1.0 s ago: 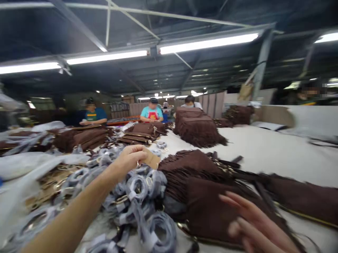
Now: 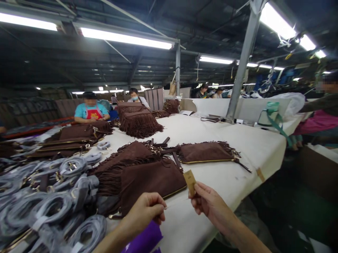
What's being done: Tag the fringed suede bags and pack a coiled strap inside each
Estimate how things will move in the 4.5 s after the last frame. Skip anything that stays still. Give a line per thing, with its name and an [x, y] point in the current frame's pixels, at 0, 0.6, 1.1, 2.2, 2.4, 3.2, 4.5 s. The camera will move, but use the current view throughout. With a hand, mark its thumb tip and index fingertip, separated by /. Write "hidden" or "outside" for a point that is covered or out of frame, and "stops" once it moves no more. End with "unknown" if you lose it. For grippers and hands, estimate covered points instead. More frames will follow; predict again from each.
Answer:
brown paper hang tag: [190, 183] [194, 196] [194, 186] [183, 180] [184, 181] [184, 184] [184, 184]
brown fringed suede bag: [148, 181] [143, 185] [131, 187] [129, 185] [131, 186] [131, 184] [133, 182]
left hand: [162, 211]/[165, 211] [189, 183]/[190, 182] [174, 178]/[173, 178] [171, 166]/[173, 174] [174, 172]/[175, 177] [168, 168]/[171, 175] [170, 172]/[173, 173]
right hand: [193, 184]/[191, 190] [197, 187]/[199, 196] [192, 174]/[191, 178] [175, 165]/[178, 171] [174, 165]/[178, 171] [173, 169]/[177, 176] [173, 174]/[174, 177]

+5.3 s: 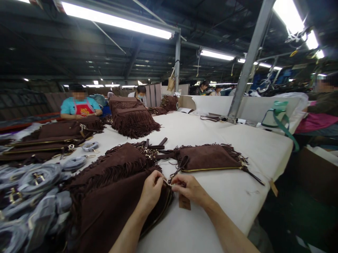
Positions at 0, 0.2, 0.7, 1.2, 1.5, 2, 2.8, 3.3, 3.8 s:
brown paper hang tag: [184, 202] [187, 200] [187, 203] [186, 200] [186, 200] [188, 199] [179, 190] [175, 174] [173, 181]
left hand: [163, 178]/[164, 181] [161, 174]/[160, 177] [170, 175]/[169, 179] [174, 185]/[176, 187] [174, 183]/[176, 188] [174, 186]/[173, 189] [164, 180]/[162, 181] [166, 183]/[163, 182] [167, 177]/[164, 179]
right hand: [172, 188]/[172, 186] [174, 179]/[174, 182] [171, 183]/[173, 187] [173, 179]/[173, 182] [172, 179]/[174, 183] [174, 177]/[174, 175] [181, 176]/[175, 176] [178, 172]/[180, 174] [175, 175]/[178, 177]

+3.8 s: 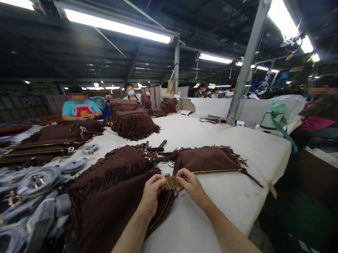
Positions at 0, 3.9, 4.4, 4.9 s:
brown paper hang tag: [172, 183] [165, 177] stops
right hand: [174, 178]/[178, 179] outside unknown

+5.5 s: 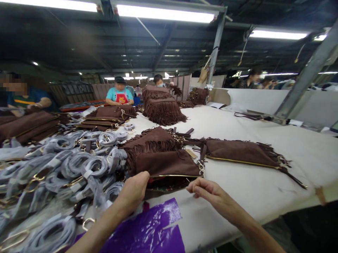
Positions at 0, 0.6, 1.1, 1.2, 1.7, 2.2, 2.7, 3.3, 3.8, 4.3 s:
brown fringed suede bag: [164, 165] [153, 170] [152, 167] [152, 167] [153, 165] [153, 169] [154, 168] [155, 167] [155, 167] [158, 168]
left hand: [145, 181]/[149, 187] [166, 193]/[172, 200] [170, 168]/[181, 165] [171, 168]/[181, 166] [175, 172]/[187, 171] [181, 171]/[184, 163] [182, 171]/[187, 163] [182, 172]/[187, 168] [178, 169]/[186, 163] [179, 170]/[187, 167]
right hand: [193, 186]/[193, 193] [183, 165]/[183, 172] [185, 166]/[184, 173] [186, 165]/[183, 171] [188, 159]/[190, 168] [190, 164]/[194, 170] [193, 167]/[198, 172] [195, 170]/[198, 175] [189, 171]/[189, 175] [185, 172]/[182, 168]

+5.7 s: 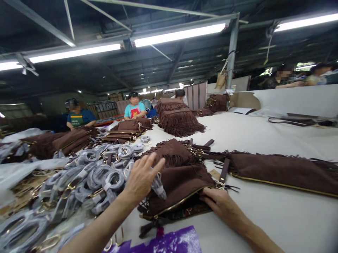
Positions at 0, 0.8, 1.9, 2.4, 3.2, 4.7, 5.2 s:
brown fringed suede bag: [177, 186] [178, 189] [171, 183] stops
coiled strap in plastic wrap: [155, 183] [153, 194] [189, 187] [188, 195] [190, 203] [195, 202] [195, 200]
left hand: [151, 174]/[164, 162] [158, 187]/[159, 185] [201, 177]/[204, 183] [193, 178]/[194, 185] [197, 188]/[196, 195] [199, 181]/[201, 192] [202, 173]/[202, 180]
right hand: [203, 197]/[202, 201] [204, 198]/[202, 202] [206, 181]/[203, 173] [206, 179]/[207, 185] [207, 178]/[208, 183] [202, 187]/[206, 191] [219, 173]/[214, 177]

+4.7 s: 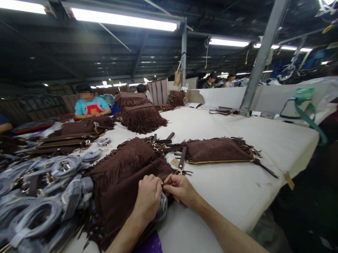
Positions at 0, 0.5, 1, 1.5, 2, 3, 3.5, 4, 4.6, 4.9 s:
coiled strap in plastic wrap: [157, 204] [155, 205] [154, 202] [154, 201] [153, 202] [155, 204] [153, 204] [151, 201] [151, 197] [158, 195]
left hand: [160, 182]/[162, 192] [160, 173]/[162, 180] [170, 180]/[173, 188] [170, 182]/[171, 191] [168, 180]/[168, 189] [165, 180]/[165, 180] [164, 179]/[165, 181] [163, 183]/[165, 184] [137, 215]/[139, 203] [136, 228]/[139, 228]
right hand: [162, 187]/[166, 189] [175, 170]/[172, 174] [173, 170]/[172, 175] [173, 159]/[168, 162] [165, 175]/[166, 180] [167, 177]/[167, 180] [166, 180]/[166, 183] [167, 182]/[166, 187] [158, 212]/[152, 200] [172, 214]/[162, 205]

